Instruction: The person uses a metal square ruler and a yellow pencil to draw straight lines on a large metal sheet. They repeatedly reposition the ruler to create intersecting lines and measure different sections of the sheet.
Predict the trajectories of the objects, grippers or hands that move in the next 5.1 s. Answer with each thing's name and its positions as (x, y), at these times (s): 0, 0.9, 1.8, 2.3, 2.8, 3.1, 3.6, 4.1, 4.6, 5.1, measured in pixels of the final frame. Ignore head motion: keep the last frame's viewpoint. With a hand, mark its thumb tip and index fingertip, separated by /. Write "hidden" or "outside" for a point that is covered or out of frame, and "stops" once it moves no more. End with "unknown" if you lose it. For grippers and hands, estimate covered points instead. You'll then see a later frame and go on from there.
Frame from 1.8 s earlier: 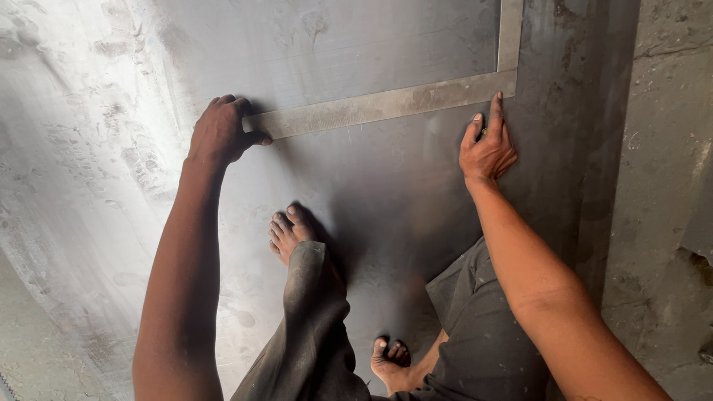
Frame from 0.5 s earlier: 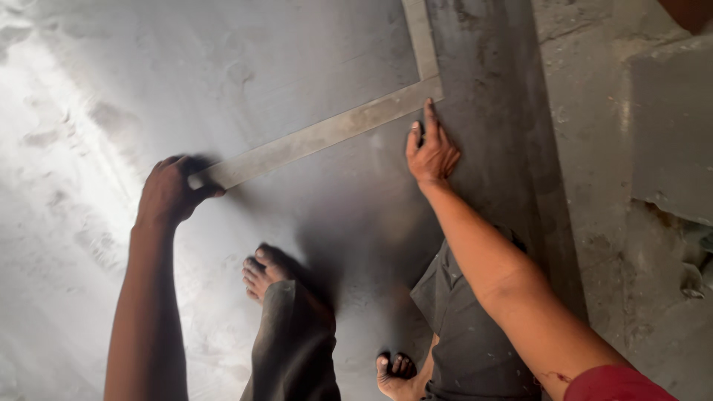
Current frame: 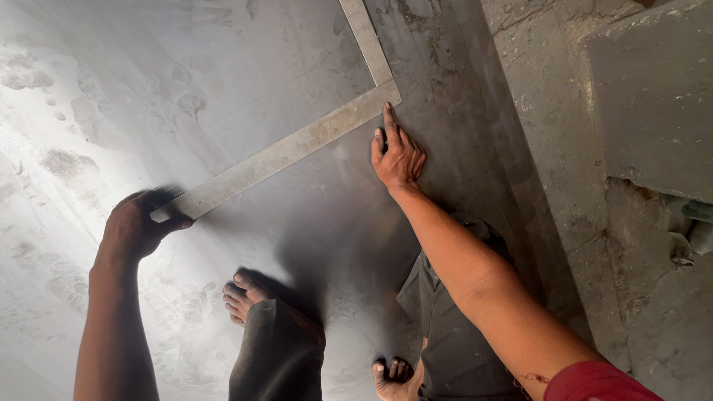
L-shaped metal square ruler: (313, 137) (315, 134) (310, 137) (306, 138) (308, 138) (307, 138) (316, 137) (315, 139) (369, 112) (372, 109)
yellow marking pencil: hidden (392, 142) (284, 176) (278, 179) (272, 182) (269, 180) (311, 225) (365, 167) (422, 106) (424, 107)
left hand: (191, 222)/(178, 193) (195, 222)/(182, 198) (203, 219)/(182, 197) (202, 218)/(180, 198) (202, 219)/(181, 199) (202, 219)/(180, 196) (199, 220)/(183, 202) (193, 224)/(178, 202) (250, 193)/(232, 173) (248, 191)/(225, 169)
right hand: (374, 123)/(386, 87) (372, 130)/(390, 98) (272, 178)/(269, 169) (292, 199)/(291, 191) (261, 184)/(259, 176) (265, 179)/(266, 178) (307, 227)/(311, 222) (346, 168)/(347, 162) (421, 99)/(440, 64) (421, 100)/(441, 65)

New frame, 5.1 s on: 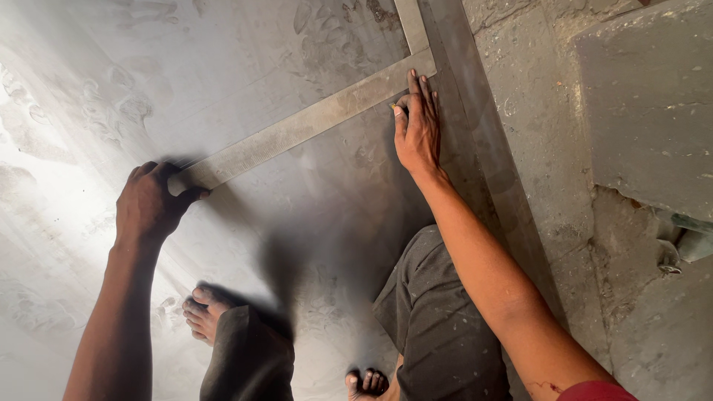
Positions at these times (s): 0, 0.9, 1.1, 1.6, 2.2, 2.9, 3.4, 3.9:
L-shaped metal square ruler: (340, 107) (340, 107) (342, 107) (343, 102) (336, 103) (15, 375) outside outside
left hand: (207, 195)/(181, 171) (208, 195)/(183, 168) (209, 194)/(182, 166) (211, 190)/(185, 168) (211, 187)/(182, 163) outside outside (102, 341)/(108, 321)
right hand: (392, 99)/(413, 61) (394, 98)/(397, 97) (394, 98)/(396, 97) (387, 93)/(395, 93) (390, 91)/(396, 89) (404, 89)/(409, 80) (247, 138)/(258, 125) outside

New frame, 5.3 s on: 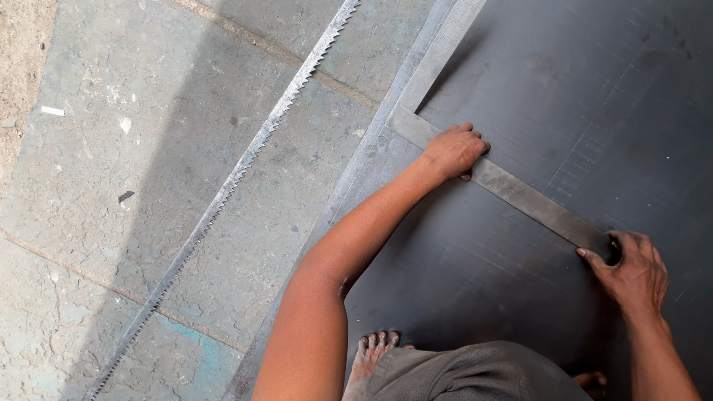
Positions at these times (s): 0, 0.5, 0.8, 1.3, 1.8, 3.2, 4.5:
L-shaped metal square ruler: (490, 176) (481, 179) (475, 183) (471, 182) (596, 140) (479, 181) (475, 189)
yellow marking pencil: hidden hidden hidden hidden hidden (556, 253) (574, 281)
left hand: (468, 176)/(480, 155) (459, 176)/(463, 160) (446, 185)/(455, 157) (436, 183)/(442, 155) (557, 140)/(599, 112) (336, 126)/(333, 93) (330, 123)/(338, 111)
right hand: (575, 249)/(611, 233) (601, 249)/(623, 230) (561, 269)/(566, 250) (577, 271)/(616, 247) (562, 163)/(627, 146) (540, 242)/(562, 228) (564, 276)/(574, 271)

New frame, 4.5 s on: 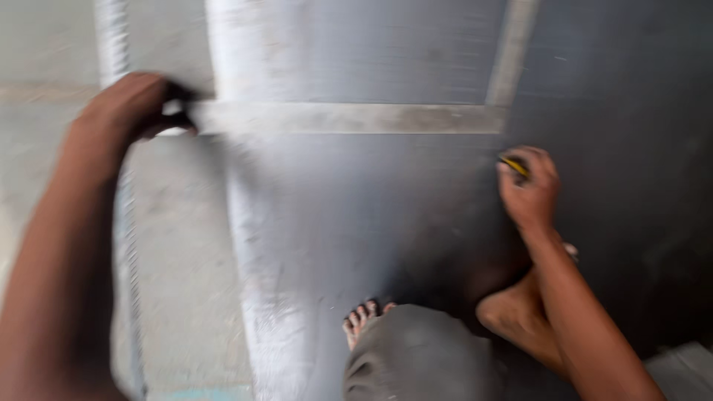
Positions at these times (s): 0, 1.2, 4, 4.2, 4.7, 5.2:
yellow marking pencil: (515, 166) (520, 146) hidden hidden (521, 111) (517, 111)
right hand: (504, 165)/(511, 156) (508, 144)/(512, 139) (481, 200)/(473, 203) (473, 188)/(473, 184) (491, 109)/(500, 100) (485, 111)/(503, 95)

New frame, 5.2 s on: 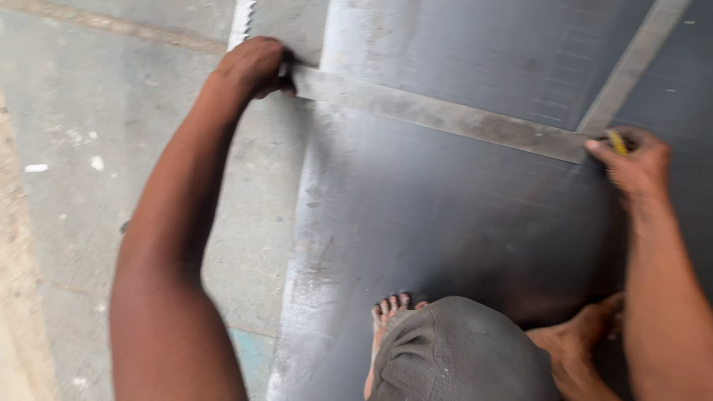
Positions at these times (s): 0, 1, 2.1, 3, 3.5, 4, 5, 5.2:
L-shaped metal square ruler: (468, 123) (640, 182) outside outside outside outside (568, 165) (572, 168)
yellow marking pencil: (616, 143) outside outside (705, 237) (697, 229) (633, 330) outside outside
left hand: (292, 93)/(290, 75) (468, 151)/(453, 111) (622, 201)/(619, 179) (607, 201)/(618, 174) (609, 202)/(617, 179) (613, 203)/(624, 177) (492, 161)/(484, 131) (491, 163)/(484, 138)
right hand: (580, 136)/(603, 124) outside outside (702, 238)/(709, 231) (688, 228)/(697, 220) (630, 309)/(622, 304) (691, 196)/(708, 188) (690, 196)/(707, 182)

